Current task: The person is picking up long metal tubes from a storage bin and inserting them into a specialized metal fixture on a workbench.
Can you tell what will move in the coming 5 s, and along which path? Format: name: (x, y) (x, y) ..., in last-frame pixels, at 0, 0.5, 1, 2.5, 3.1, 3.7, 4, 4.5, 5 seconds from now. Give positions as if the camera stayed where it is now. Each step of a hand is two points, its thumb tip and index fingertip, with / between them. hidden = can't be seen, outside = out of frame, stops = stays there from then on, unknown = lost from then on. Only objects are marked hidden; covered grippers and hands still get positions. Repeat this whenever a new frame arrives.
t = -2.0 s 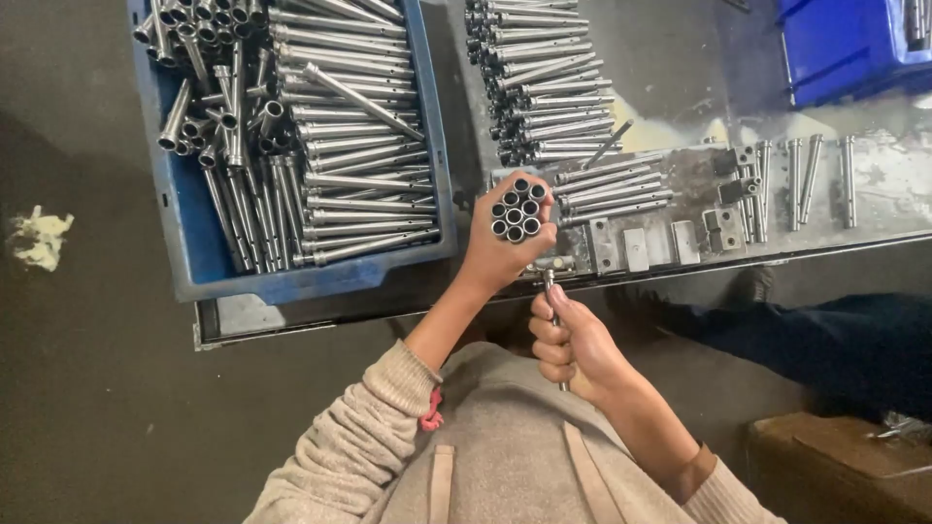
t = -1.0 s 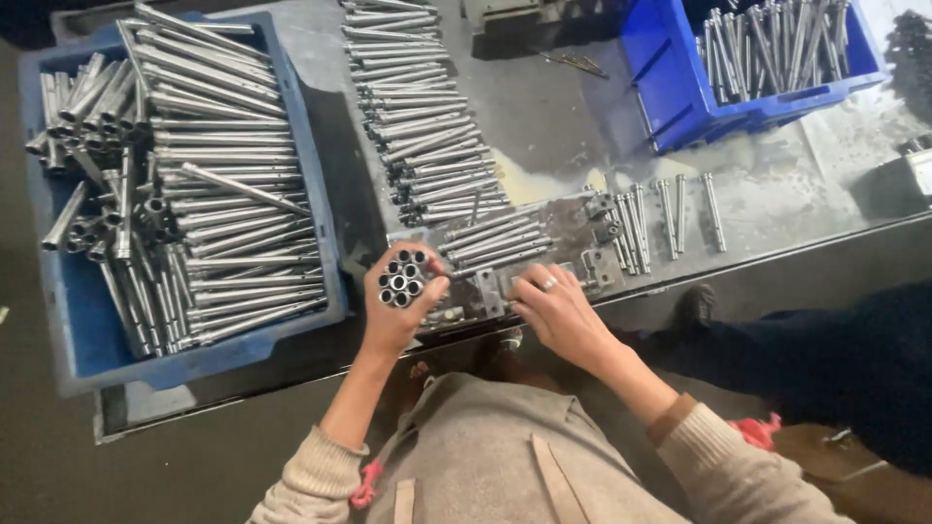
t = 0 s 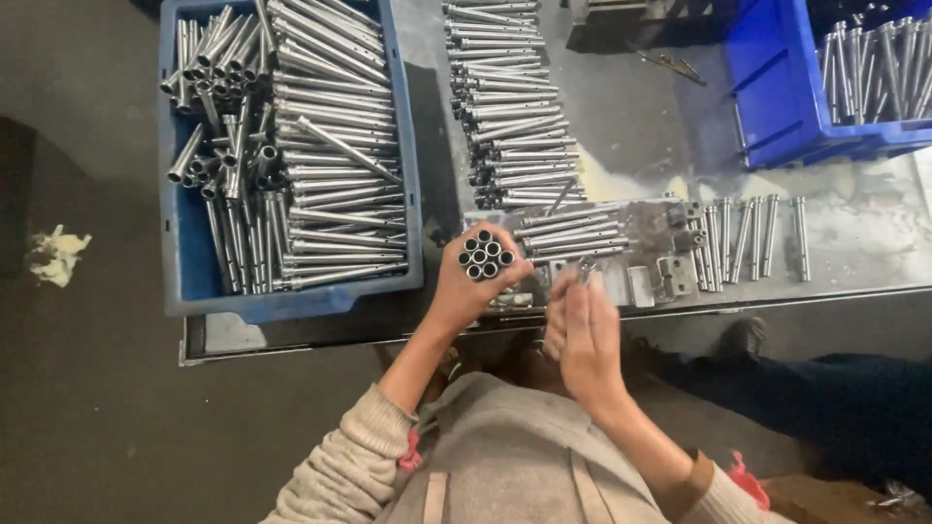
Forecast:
bundle of steel tubes: (484, 255) (477, 259) (495, 262) (485, 251) (484, 249) (484, 248) (515, 271) (543, 303) (545, 305)
steel tube: (574, 303) (505, 361) (614, 293) (616, 304) (608, 305) (596, 304) (611, 305) stops
left hand: (540, 267)/(517, 255) (524, 271)/(509, 256) (535, 261)/(528, 249) (518, 243)/(519, 246) (516, 240)/(515, 243) (516, 242)/(517, 244) (556, 274)/(545, 265) (543, 309)/(560, 292) (548, 313)/(564, 297)
right hand: (582, 282)/(550, 292) (504, 319)/(492, 344) (588, 296)/(584, 284) (635, 306)/(643, 261) (574, 317)/(576, 272) (571, 319)/(563, 258) (606, 331)/(611, 252) (656, 307)/(666, 260) (656, 306)/(667, 272)

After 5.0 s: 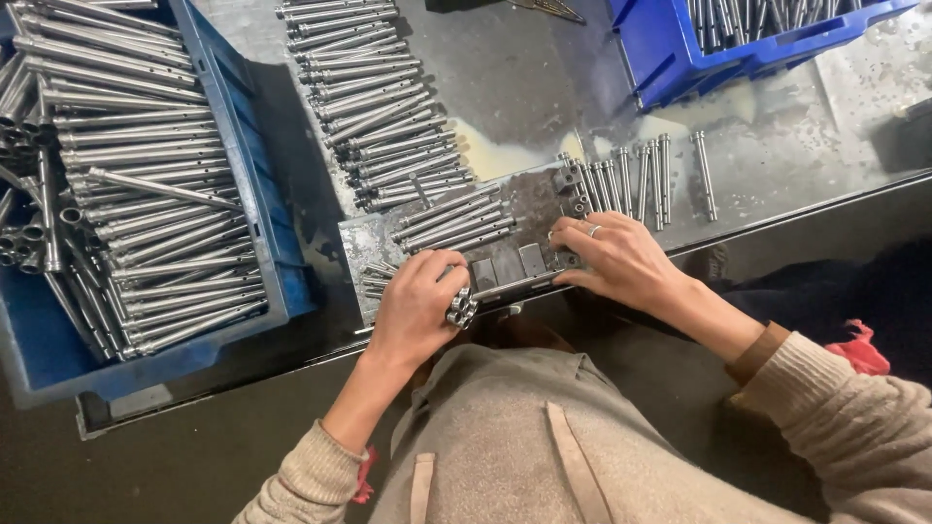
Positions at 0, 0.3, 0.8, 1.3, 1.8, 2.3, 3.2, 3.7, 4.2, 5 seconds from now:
bundle of steel tubes: (443, 301) (433, 289) (434, 312) (429, 313) (421, 310) (428, 306) (423, 308) (410, 312) (353, 287) (376, 286)
steel tube: (517, 287) (515, 280) (517, 283) (518, 290) (499, 288) (516, 289) (507, 293) (503, 289) (503, 289) (511, 349)
steel tube: hidden hidden hidden hidden hidden hidden hidden (478, 316) (526, 311) (403, 263)
left hand: (450, 307)/(458, 290) (466, 285)/(445, 280) (474, 342)/(457, 305) (415, 306)/(442, 309) (407, 308)/(433, 298) (435, 317)/(446, 293) (432, 310)/(441, 295) (442, 316)/(435, 304) (391, 275)/(388, 279) (411, 263)/(399, 267)
right hand: (552, 282)/(559, 243) (501, 323)/(495, 287) (503, 285)/(491, 268) (508, 296)/(496, 276) (465, 229)/(470, 190) (503, 303)/(491, 270) (493, 315)/(493, 281) (484, 319)/(513, 339) (515, 334)/(516, 366) (488, 357)/(503, 346)

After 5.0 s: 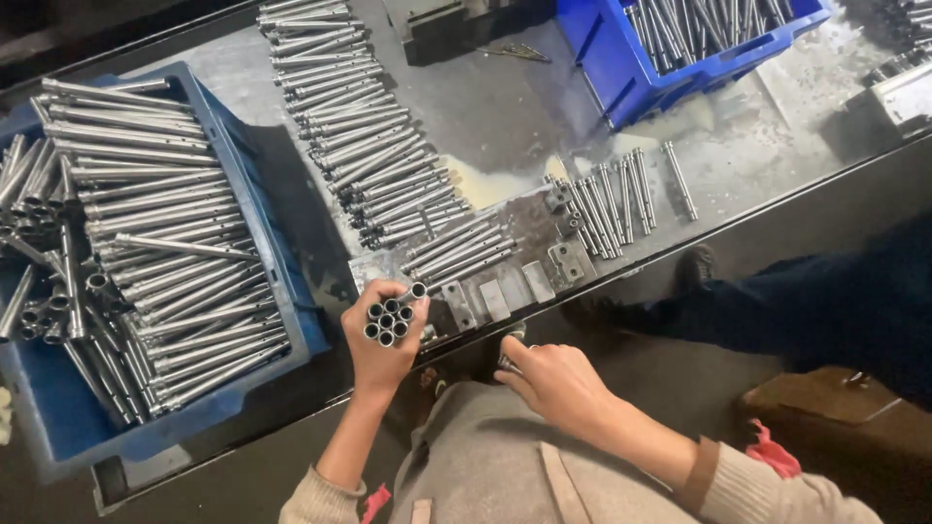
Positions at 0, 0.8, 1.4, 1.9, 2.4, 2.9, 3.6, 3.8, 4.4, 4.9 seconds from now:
bundle of steel tubes: (390, 319) (375, 317) (377, 319) (382, 319) (396, 320) (417, 310) (426, 308) (427, 307) (421, 314) (418, 314)
steel tube: (524, 367) (521, 310) (518, 312) (511, 306) (544, 330) (512, 307) (517, 309) (517, 310) (562, 340) (607, 324)
steel tube: (414, 294) (395, 287) (396, 292) (406, 294) (424, 296) (446, 285) (457, 282) (457, 281) (450, 286) (444, 285)
left hand: (422, 293)/(411, 298) (412, 294)/(403, 299) (411, 296)/(401, 299) (416, 298)/(408, 300) (425, 303)/(417, 304) (449, 309)/(432, 301) (457, 311)/(438, 306) (455, 310)/(437, 307) (452, 304)/(436, 304) (444, 297)/(433, 301)
right hand: (503, 378)/(516, 365) (485, 323)/(490, 316) (484, 323)/(494, 314) (492, 321)/(494, 301) (517, 339)/(512, 338) (488, 320)/(489, 311) (486, 320)/(487, 313) (486, 320)/(487, 310) (581, 320)/(539, 351) (552, 326)/(603, 347)

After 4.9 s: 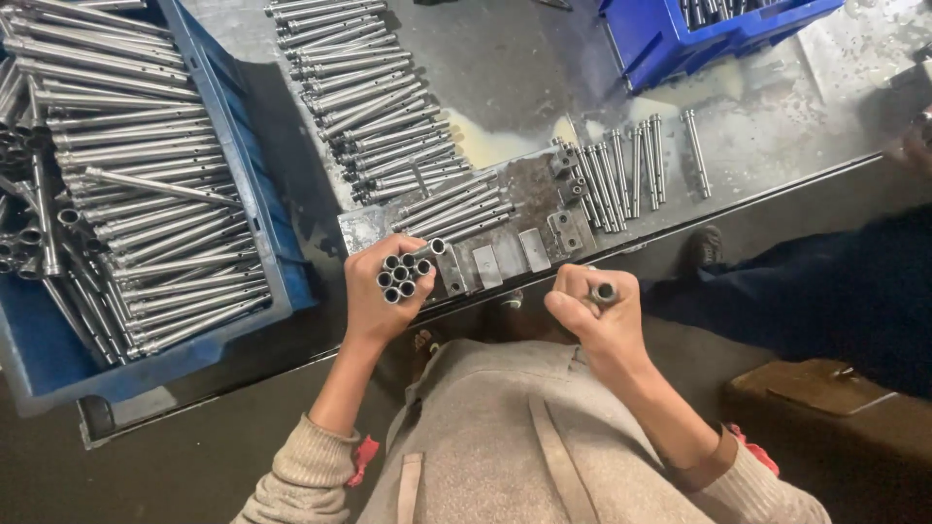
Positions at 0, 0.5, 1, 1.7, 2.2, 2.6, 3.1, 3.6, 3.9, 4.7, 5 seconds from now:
bundle of steel tubes: (403, 277) (344, 265) (348, 266) (347, 267) (349, 266) (351, 267) (358, 276) (333, 279) (339, 272) (336, 281) (358, 279)
steel tube: (599, 303) (655, 210) (641, 338) (616, 236) (510, 284) (511, 288) (598, 189) hidden hidden hidden hidden
steel tube: hidden hidden hidden hidden hidden hidden hidden (410, 346) (415, 361) (406, 320) (344, 73)
left hand: (432, 261)/(421, 265) (380, 248)/(385, 245) (383, 247)/(386, 247) (379, 251)/(386, 251) (384, 250)/(390, 249) (388, 255)/(394, 254) (395, 259)/(394, 248) (376, 257)/(371, 251) (379, 259)/(376, 262) (362, 261)/(374, 270) (392, 259)/(384, 250)
right hand: (541, 300)/(592, 326) (667, 165)/(666, 165) (705, 268)/(676, 326) (605, 230)/(603, 213) (477, 290)/(472, 283) (477, 301)/(478, 292) (579, 191)/(577, 163) (405, 331)/(387, 358) (402, 322)/(392, 351) (391, 321)/(403, 329) (336, 81)/(311, 71)

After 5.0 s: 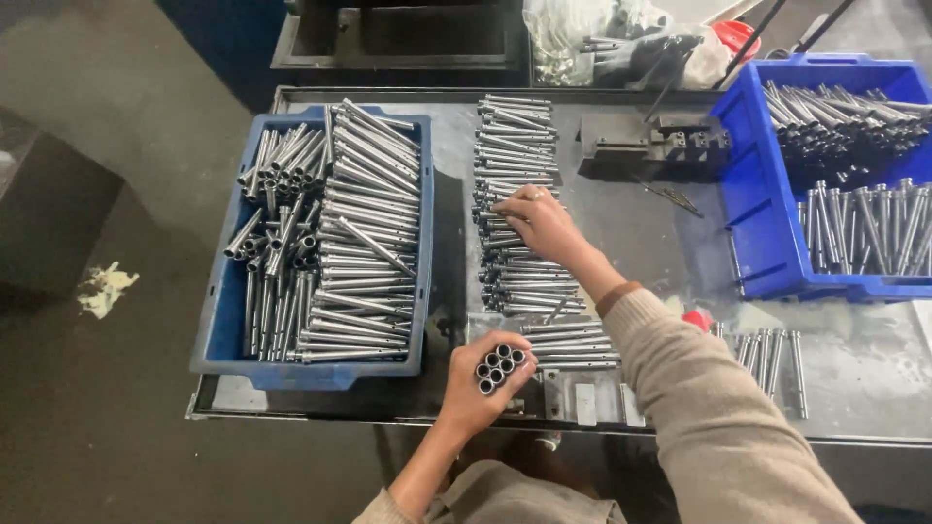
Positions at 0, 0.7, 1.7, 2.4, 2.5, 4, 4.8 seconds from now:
bundle of steel tubes: (498, 368) (474, 364) (482, 353) (492, 358) (495, 362) (482, 363) (456, 354)
steel tube: hidden (545, 424) (600, 422) (744, 374) (744, 374) hidden hidden
left hand: (531, 363)/(527, 353) (517, 368)/(504, 371) (521, 348)/(512, 362) (527, 359)/(524, 343) (531, 365)/(534, 337) (514, 354)/(522, 347) (491, 345)/(492, 362)
right hand: (513, 214)/(498, 202) (559, 409)/(529, 425) (568, 417)/(571, 413) (685, 368)/(706, 342) (538, 381)/(545, 347) (513, 230)/(499, 212) (491, 423)/(479, 457)

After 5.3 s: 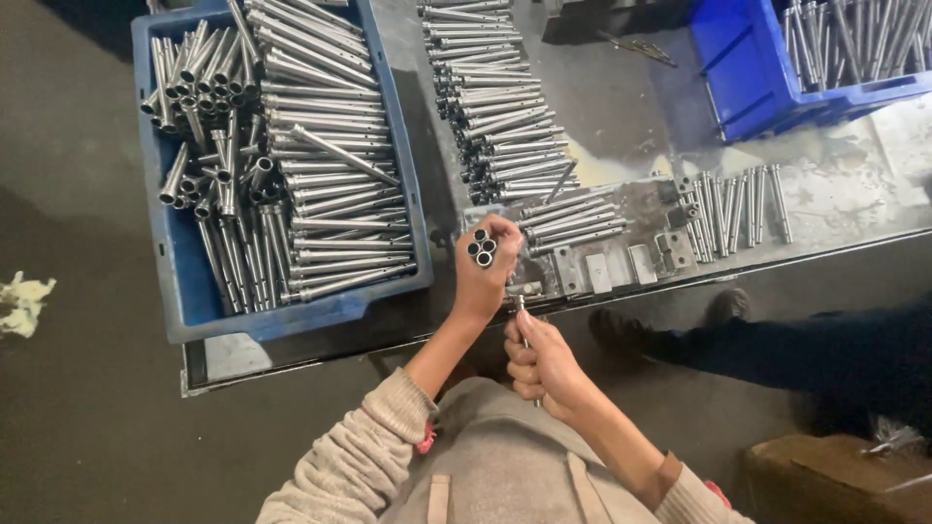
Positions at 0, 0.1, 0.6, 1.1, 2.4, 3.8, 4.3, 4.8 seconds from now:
bundle of steel tubes: (482, 249) (490, 247) (503, 240) (514, 248) (508, 254) (498, 255) (503, 238) (497, 235)
steel tube: (529, 349) (504, 373) (616, 269) (753, 204) hidden hidden hidden hidden
steel tube: hidden hidden hidden hidden (655, 264) (762, 214) stops
steel tube: hidden hidden hidden hidden hidden (527, 348) (527, 343) (555, 334)
left hand: (519, 234)/(522, 242) (526, 233)/(528, 235) (536, 231)/(537, 224) (536, 237)/(545, 221) (509, 244)/(539, 230) (490, 235)/(531, 247) (509, 237)/(532, 224) (499, 233)/(528, 223)
right hand: (521, 309)/(514, 338) (497, 368)/(503, 398) (588, 281)/(589, 277) (725, 203)/(759, 175) (604, 274)/(600, 262) (521, 312)/(518, 345) (520, 310)/(528, 345) (553, 333)/(550, 372)

